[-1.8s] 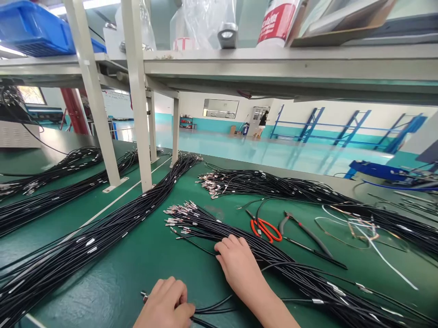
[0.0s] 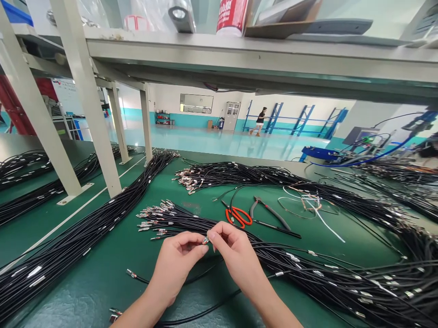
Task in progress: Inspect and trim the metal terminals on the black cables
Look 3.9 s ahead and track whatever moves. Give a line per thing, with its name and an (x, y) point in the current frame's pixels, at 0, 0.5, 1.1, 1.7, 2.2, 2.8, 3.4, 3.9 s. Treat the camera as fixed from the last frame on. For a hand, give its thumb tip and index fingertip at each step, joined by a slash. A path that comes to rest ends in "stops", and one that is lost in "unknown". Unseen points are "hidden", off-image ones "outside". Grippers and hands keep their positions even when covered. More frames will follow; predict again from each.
orange-handled scissors: (237, 216) (237, 216) (237, 216) (237, 216) (237, 216) (237, 216) (233, 214) (278, 225)
black cable with metal terminal: (204, 241) (204, 242) (205, 243) (205, 241) (203, 247) (205, 244) (213, 252) (219, 267)
left hand: (210, 245)/(206, 241) (207, 243)/(204, 244) (208, 247)/(206, 244) (208, 246)/(205, 244) (205, 236)/(203, 252) (210, 249)/(204, 248) (215, 254)/(211, 261) (219, 266)/(219, 273)
right hand: (209, 229)/(212, 243) (208, 233)/(211, 245) (209, 229)/(214, 244) (210, 230)/(214, 244) (206, 234)/(206, 246) (207, 233)/(208, 244) (238, 218)/(240, 218) (281, 235)/(279, 228)

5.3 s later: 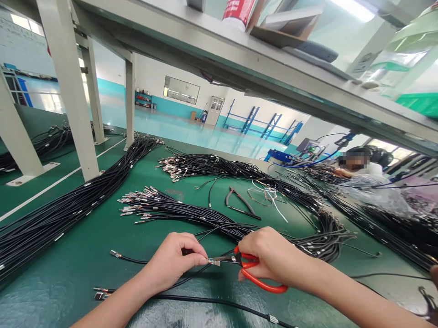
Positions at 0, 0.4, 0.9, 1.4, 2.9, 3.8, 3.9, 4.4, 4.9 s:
orange-handled scissors: (250, 267) (250, 268) (249, 268) (237, 264) (216, 249) stops
black cable with metal terminal: (209, 261) (209, 259) (209, 260) (211, 261) (192, 232) (194, 235) stops
left hand: (208, 257)/(208, 262) (208, 257)/(207, 261) (208, 257)/(206, 261) (209, 259)/(207, 262) (197, 233)/(194, 240) (200, 237)/(197, 244) (200, 237)/(197, 244) (199, 237)/(194, 247) (200, 234)/(193, 245)
right hand: (240, 277)/(256, 261) (237, 278)/(257, 262) (240, 278)/(256, 263) (218, 264)/(224, 269) (204, 241)/(215, 241) (209, 241)/(217, 245) (209, 241)/(217, 243) (209, 240)/(216, 243) (204, 240)/(217, 246)

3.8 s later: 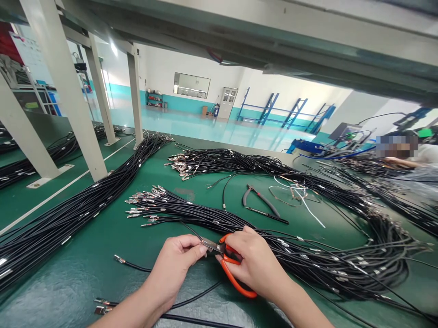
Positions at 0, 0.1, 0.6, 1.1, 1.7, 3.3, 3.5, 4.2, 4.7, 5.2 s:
orange-handled scissors: (229, 261) (230, 261) (228, 260) (228, 259) (238, 252) (238, 198) stops
black cable with metal terminal: (204, 243) (204, 244) (204, 245) (206, 244) (212, 243) hidden hidden (198, 228) (208, 237) (208, 239)
left hand: (211, 247)/(209, 254) (211, 247)/(208, 254) (210, 247)/(205, 257) (211, 244)/(203, 255) (209, 242)/(206, 236) unknown

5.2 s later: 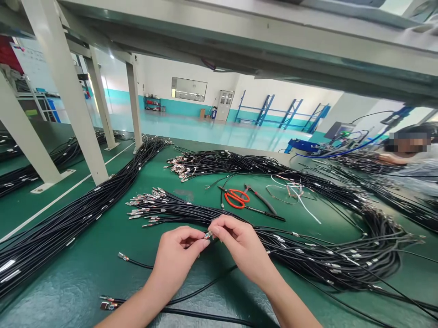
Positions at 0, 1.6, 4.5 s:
black cable with metal terminal: (207, 237) (176, 208) hidden
left hand: (209, 240)/(206, 241) (180, 209)/(180, 209) unknown
right hand: (213, 226)/(211, 235) (217, 222)/(212, 221) (210, 209)/(206, 209)

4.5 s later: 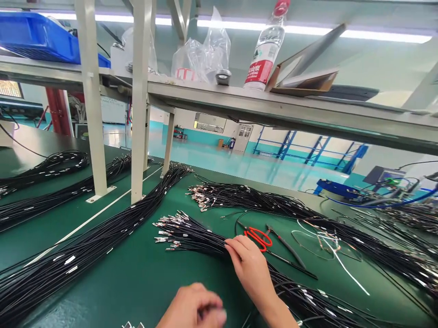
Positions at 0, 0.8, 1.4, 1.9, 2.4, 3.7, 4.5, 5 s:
black cable with metal terminal: (205, 246) (227, 250) (228, 251) (227, 253) stops
right hand: (229, 244)/(225, 244) (232, 246)/(229, 256) (232, 247)/(230, 257) (231, 249)/(231, 261) (232, 248)/(231, 260) (230, 249)/(233, 260) (229, 247)/(233, 261) (260, 236)/(258, 238)

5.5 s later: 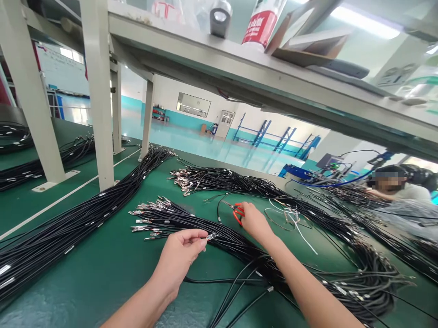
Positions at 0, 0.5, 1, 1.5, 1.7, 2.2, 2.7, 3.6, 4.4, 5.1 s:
orange-handled scissors: (237, 212) (228, 239) (231, 243) (229, 243) (234, 246) (227, 245) (221, 238) (252, 244) (245, 245) (247, 232)
black cable with metal terminal: (209, 238) (210, 242) (212, 243) (210, 243) (192, 227) (134, 321) (128, 301) (128, 301) (128, 301) hidden
black cable with metal terminal: hidden hidden hidden hidden hidden hidden (165, 239) (222, 249) (218, 245) (182, 224)
left hand: (209, 240)/(207, 235) (211, 242)/(208, 237) (212, 244)/(211, 240) (207, 241)/(207, 250) (196, 229)/(198, 219) (138, 282)/(132, 296) (203, 267)/(194, 276) (228, 257)/(220, 268) (221, 246)/(213, 253) (200, 229)/(191, 241)
right hand: (244, 218)/(239, 213) (212, 235)/(220, 233) (216, 237)/(223, 235) (213, 237)/(222, 236) (217, 237)/(230, 239) (223, 242)/(221, 240) (220, 238)/(222, 239) (228, 232)/(227, 228) (224, 238)/(223, 231) (240, 231)/(239, 229)

